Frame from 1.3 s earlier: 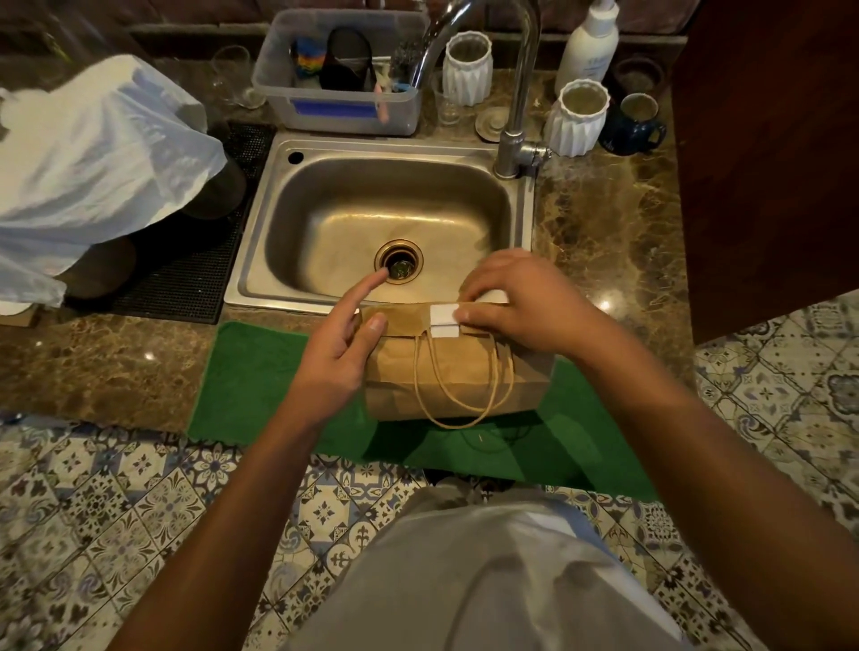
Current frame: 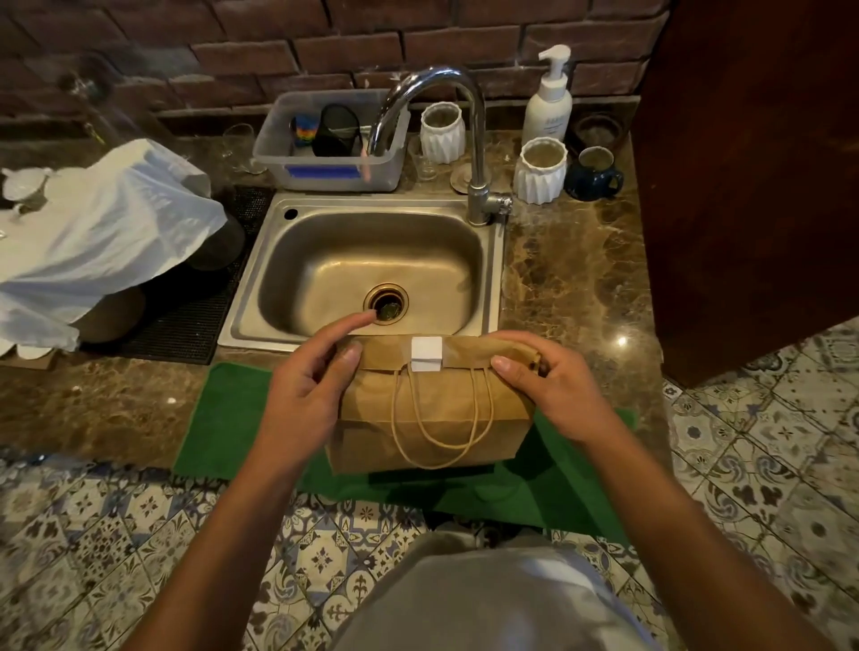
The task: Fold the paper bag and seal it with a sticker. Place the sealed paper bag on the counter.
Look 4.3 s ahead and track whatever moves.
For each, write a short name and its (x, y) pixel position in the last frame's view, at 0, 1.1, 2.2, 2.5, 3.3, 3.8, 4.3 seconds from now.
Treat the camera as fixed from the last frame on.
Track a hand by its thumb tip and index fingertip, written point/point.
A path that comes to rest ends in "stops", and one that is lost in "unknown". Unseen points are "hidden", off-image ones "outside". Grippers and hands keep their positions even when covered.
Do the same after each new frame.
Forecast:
brown paper bag with white sticker: (432, 403) outside hidden hidden hidden hidden hidden
left hand: (357, 349)/(371, 315) (579, 539)/(637, 533) unknown
right hand: (496, 364)/(486, 342) outside unknown

